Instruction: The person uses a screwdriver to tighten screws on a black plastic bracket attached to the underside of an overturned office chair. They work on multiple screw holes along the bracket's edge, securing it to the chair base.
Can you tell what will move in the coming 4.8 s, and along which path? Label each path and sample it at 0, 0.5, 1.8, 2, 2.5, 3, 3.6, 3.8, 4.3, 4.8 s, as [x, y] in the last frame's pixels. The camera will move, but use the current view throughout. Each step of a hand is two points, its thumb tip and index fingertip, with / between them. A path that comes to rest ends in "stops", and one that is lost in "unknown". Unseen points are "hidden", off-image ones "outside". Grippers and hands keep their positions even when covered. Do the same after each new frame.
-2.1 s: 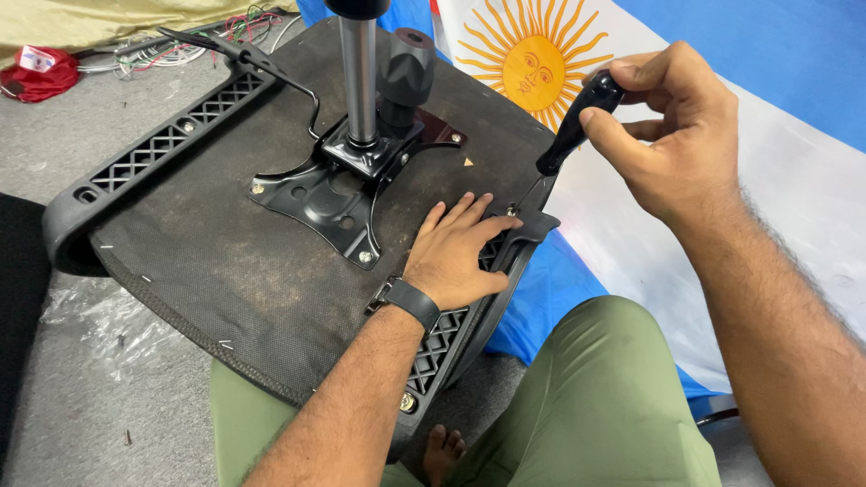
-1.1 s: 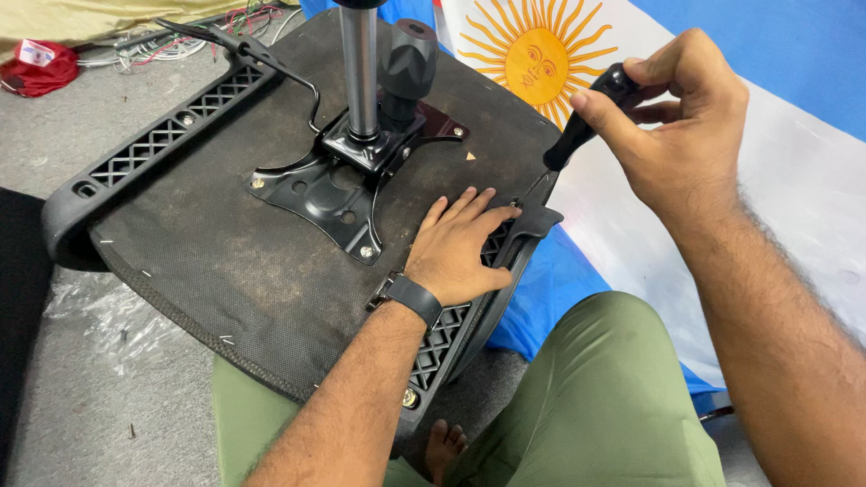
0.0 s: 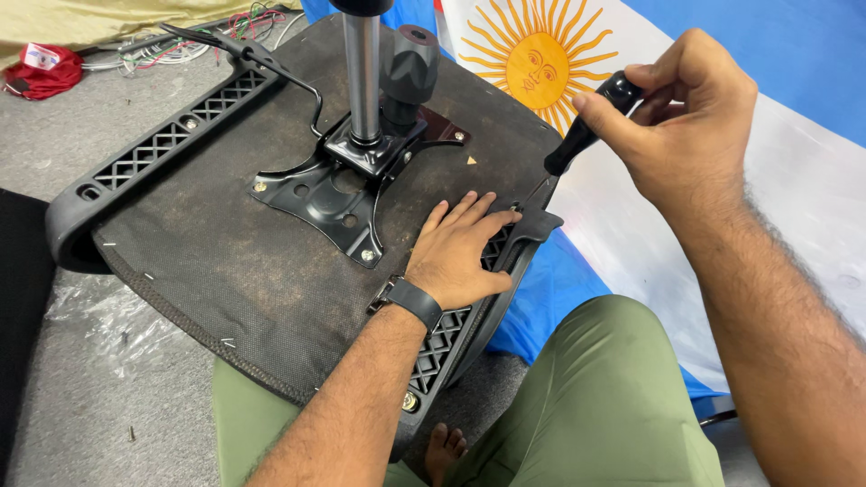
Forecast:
right hand: [585, 94]/[641, 82] [600, 101]/[641, 88] [598, 100]/[638, 81] [595, 92]/[643, 81] [589, 94]/[628, 74] [601, 107]/[629, 84] [586, 106]/[638, 89] [600, 111]/[631, 89] [589, 102]/[632, 87] [582, 101]/[641, 91]

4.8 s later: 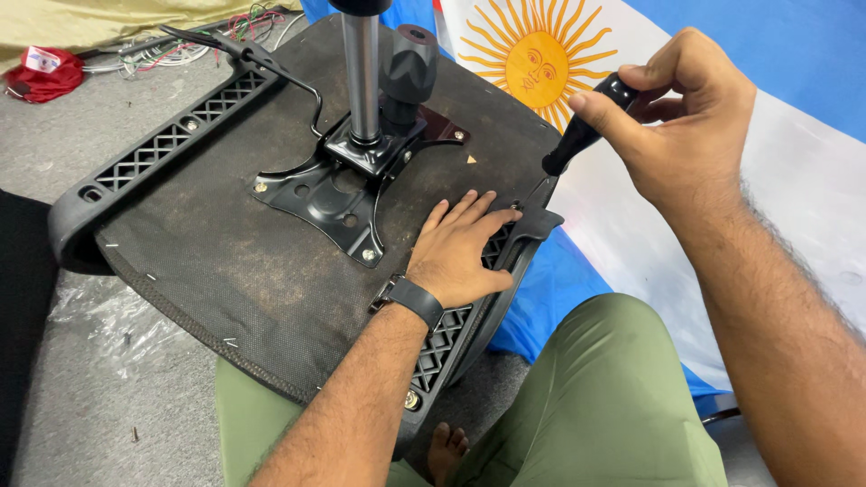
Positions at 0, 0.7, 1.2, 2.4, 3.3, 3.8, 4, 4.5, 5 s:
right hand: [581, 97]/[639, 86] [597, 105]/[625, 91] [578, 88]/[639, 84] [572, 96]/[633, 84] [588, 104]/[623, 72] [594, 103]/[624, 87] [591, 101]/[638, 94] [587, 113]/[620, 94] [579, 101]/[639, 87]

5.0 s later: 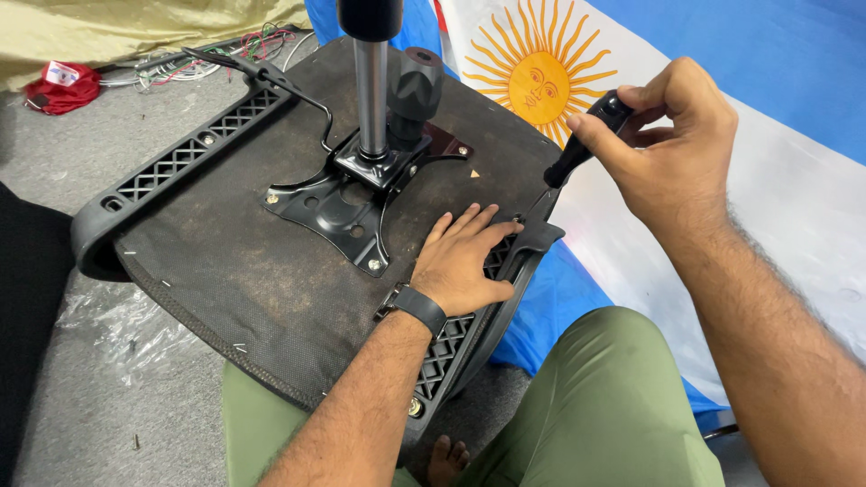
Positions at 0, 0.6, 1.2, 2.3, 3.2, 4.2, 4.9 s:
black-handled screwdriver: [578, 149] [578, 141] [580, 140] [728, 213] outside outside [415, 273]
brass-colored screw: hidden hidden hidden hidden hidden outside [343, 223]
left hand: [504, 291]/[515, 226] [504, 290]/[516, 225] [506, 283]/[516, 218] [532, 266]/[526, 191] outside outside [321, 246]/[323, 233]
right hand: [579, 116]/[636, 103] [594, 115]/[634, 105] [581, 110]/[636, 96] [679, 180]/[705, 208] outside outside [374, 296]/[391, 272]

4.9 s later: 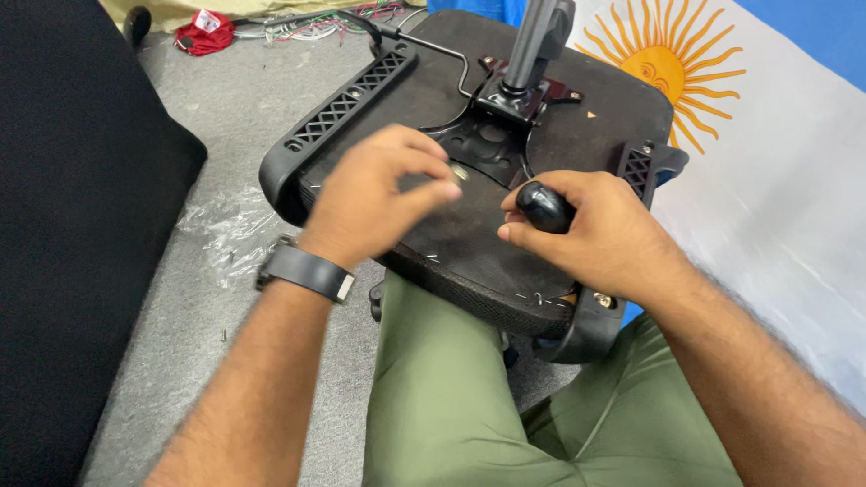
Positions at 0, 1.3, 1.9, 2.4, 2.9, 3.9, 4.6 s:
black-handled screwdriver: [544, 207] [268, 135] [274, 148] [277, 158] [287, 162] [312, 183] [297, 176]
brass-colored screw: [459, 172] [267, 185] [276, 198] [275, 199] [264, 199] stops
left hand: [442, 198]/[437, 186] [275, 192]/[281, 188] [273, 209]/[268, 186] [273, 206]/[279, 192] [278, 201]/[272, 194] [274, 214]/[272, 204] [272, 215]/[274, 201]
right hand: [508, 235]/[514, 212] [257, 169]/[250, 150] [274, 190]/[265, 165] [273, 196]/[277, 174] [271, 198]/[283, 179] [316, 216]/[295, 184] [271, 199]/[282, 204]

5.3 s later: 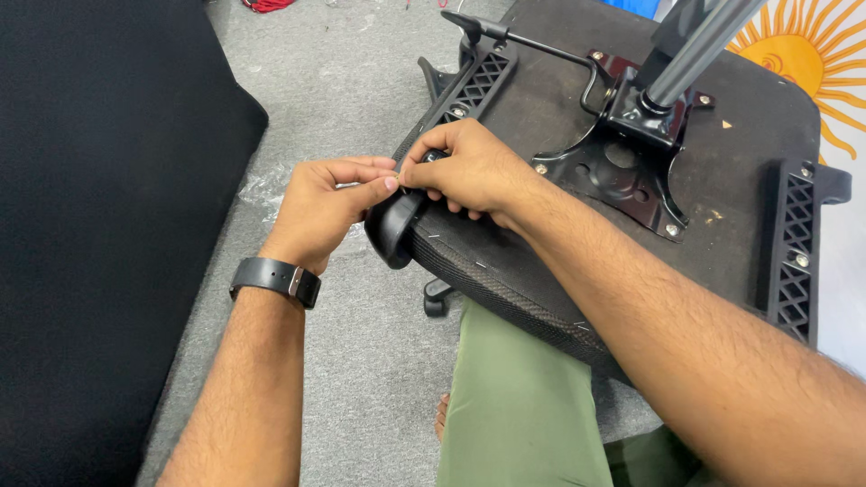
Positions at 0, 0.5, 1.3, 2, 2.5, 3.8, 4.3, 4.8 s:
black-handled screwdriver: [434, 157] [436, 158] [434, 48] [402, 67] [388, 73] [374, 73] [360, 72] [357, 70]
right hand: [407, 178]/[408, 181] [408, 183]/[417, 183] [423, 15]/outside [380, 47]/outside [356, 61]/outside [320, 55]/outside [317, 60]/outside [306, 45]/outside

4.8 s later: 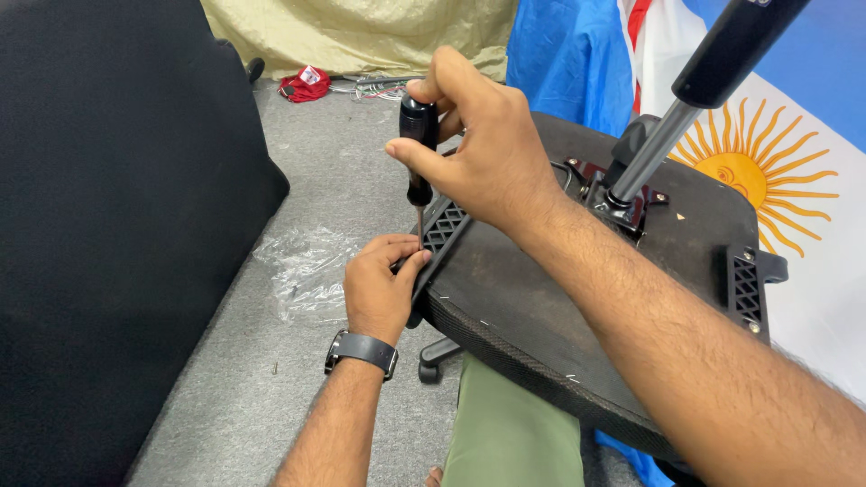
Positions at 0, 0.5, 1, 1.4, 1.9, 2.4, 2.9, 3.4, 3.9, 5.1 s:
right hand: [386, 144]/[431, 101] [423, 127]/[446, 98] [418, 139]/[442, 106] [400, 143]/[449, 116] [394, 140]/[432, 107] [407, 142]/[431, 104] [403, 139]/[438, 104] [406, 135]/[445, 103] [396, 142]/[447, 111] [389, 155]/[449, 125]

